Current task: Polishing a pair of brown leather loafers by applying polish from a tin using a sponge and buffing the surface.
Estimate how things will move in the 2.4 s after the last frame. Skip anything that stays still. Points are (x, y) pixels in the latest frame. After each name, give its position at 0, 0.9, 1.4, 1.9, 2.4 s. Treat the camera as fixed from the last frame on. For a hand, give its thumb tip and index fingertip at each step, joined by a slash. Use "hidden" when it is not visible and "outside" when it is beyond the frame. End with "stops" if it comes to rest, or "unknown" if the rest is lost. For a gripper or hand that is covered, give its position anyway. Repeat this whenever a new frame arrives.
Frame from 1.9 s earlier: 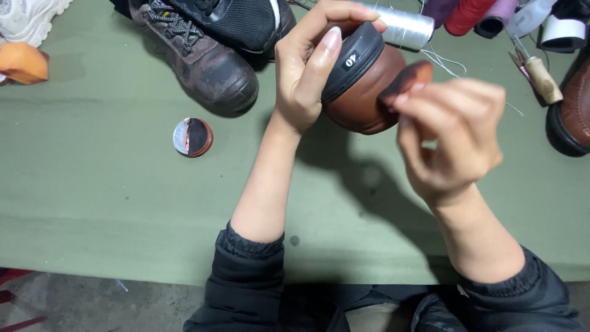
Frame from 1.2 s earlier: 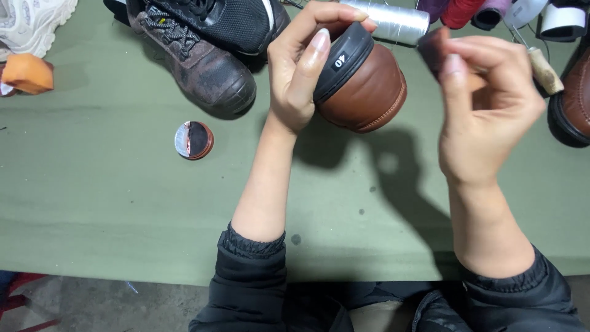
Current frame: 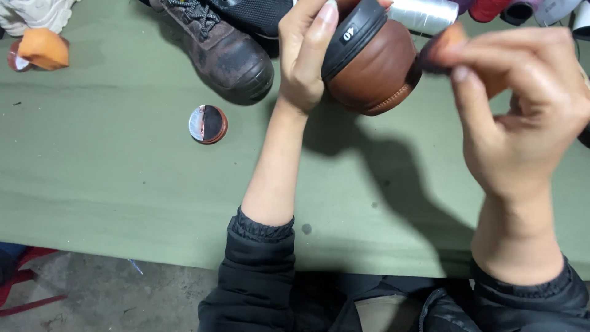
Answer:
brown leather loafer: (371, 55) (375, 43) (360, 20) (328, 99) (370, 104)
polish-stained orange sponge: (446, 53) (488, 40) (417, 184) (479, 188) (453, 184)
left hand: (330, 6)/(373, 3) outside/(324, 30) (362, 39)/outside (305, 140)/(255, 90) (398, 154)/(341, 119)
right hand: (463, 53)/(451, 52) (480, 64)/(461, 64) (437, 192)/(427, 185) (501, 198)/(483, 181) (473, 189)/(440, 175)

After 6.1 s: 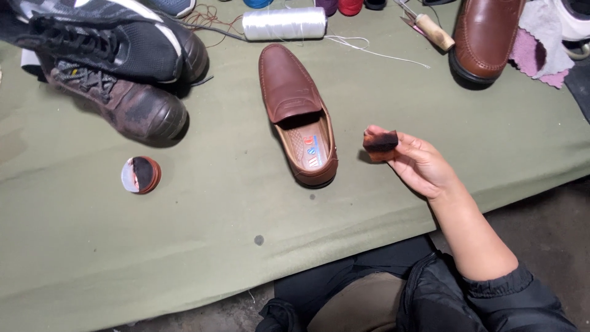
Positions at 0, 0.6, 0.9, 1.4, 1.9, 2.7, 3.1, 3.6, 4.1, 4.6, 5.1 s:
brown leather loafer: (296, 113) (296, 113) (296, 113) (296, 113) (296, 113) (296, 113) (296, 113) (294, 113) (273, 99) (273, 99) (271, 122)
polish-stained orange sponge: (380, 145) (385, 147) (386, 145) (385, 144) (388, 145) (386, 138) (369, 144) (344, 136) (330, 129) (327, 133) (374, 135)
left hand: (223, 283)/(183, 242) (237, 215)/(245, 206) (240, 218)/(242, 219) (214, 251)/(212, 253) outside (281, 267)/(285, 258) outside/(289, 317) (327, 183)/(282, 144) (289, 163)/(251, 120) (242, 122)/(274, 116) (259, 148)/(262, 134)
right hand: (395, 143)/(383, 135) (399, 147)/(378, 137) (399, 146)/(378, 135) (398, 142)/(380, 133) (402, 145)/(381, 136) (401, 140)/(380, 133) (383, 140)/(359, 135) (357, 132)/(340, 124) (341, 130)/(329, 123) (337, 130)/(318, 122) (391, 133)/(389, 129)

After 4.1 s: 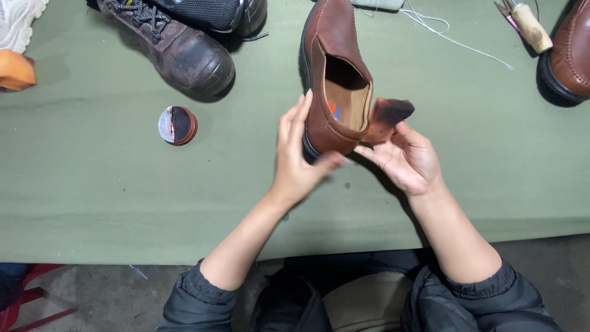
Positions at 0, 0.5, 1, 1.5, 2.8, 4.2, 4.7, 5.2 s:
brown leather loafer: (336, 74) (332, 73) (327, 99) (340, 110) (339, 117) (338, 114) stops
polish-stained orange sponge: (387, 119) (386, 123) (446, 137) (361, 185) (355, 86) (360, 122) (371, 114) (355, 129)
left hand: (338, 148)/(307, 93) (295, 93)/(329, 93) (312, 126)/(314, 110) (320, 144)/(314, 114) (314, 145)/(315, 118) stops
right hand: (398, 122)/(388, 112) (398, 122)/(379, 110) (468, 140)/(465, 134) (351, 194)/(349, 189) (337, 96)/(343, 98) (346, 136)/(351, 121) (354, 125)/(358, 118) (349, 142)/(347, 128)

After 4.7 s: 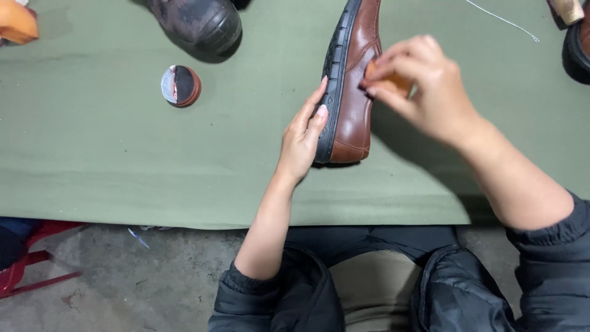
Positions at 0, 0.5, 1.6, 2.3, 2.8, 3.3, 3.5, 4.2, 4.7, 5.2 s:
brown leather loafer: (350, 80) (348, 79) (365, 91) (351, 91) (387, 90) (383, 93) (386, 91) (373, 68) (367, 71) (367, 71)
polish-stained orange sponge: (387, 77) (369, 94) (429, 175) (410, 100) (351, 133) (361, 133) (390, 119) (408, 112) (429, 114) (419, 121)
left hand: (324, 110)/(326, 84) (322, 110)/(325, 84) (312, 112)/(327, 98) (309, 135)/(288, 108) (313, 129)/(312, 111) (311, 130)/(310, 110) (312, 130)/(311, 110) (369, 139)/(327, 93) (168, 121)/(186, 133) (197, 109)/(147, 75)
right hand: (368, 90)/(373, 82) (361, 107)/(361, 92) (436, 191)/(423, 161) (421, 110)/(413, 89) (347, 139)/(348, 134) (363, 133)/(359, 132) (378, 123)/(375, 123) (418, 117)/(422, 105) (442, 116)/(444, 109) (431, 121)/(432, 114)

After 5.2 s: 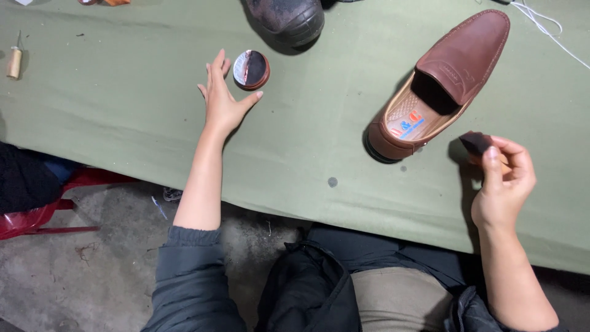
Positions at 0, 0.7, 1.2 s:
polish-stained orange sponge: (478, 146) (481, 152) (372, 127)
round shoe polish tin: (251, 70) (314, 102) (349, 128)
left hand: (258, 92)/(222, 52) (327, 121)/(280, 69) (364, 145)/(329, 102)
right hand: (492, 148)/(492, 141) (469, 158)/(485, 145) (366, 141)/(371, 133)

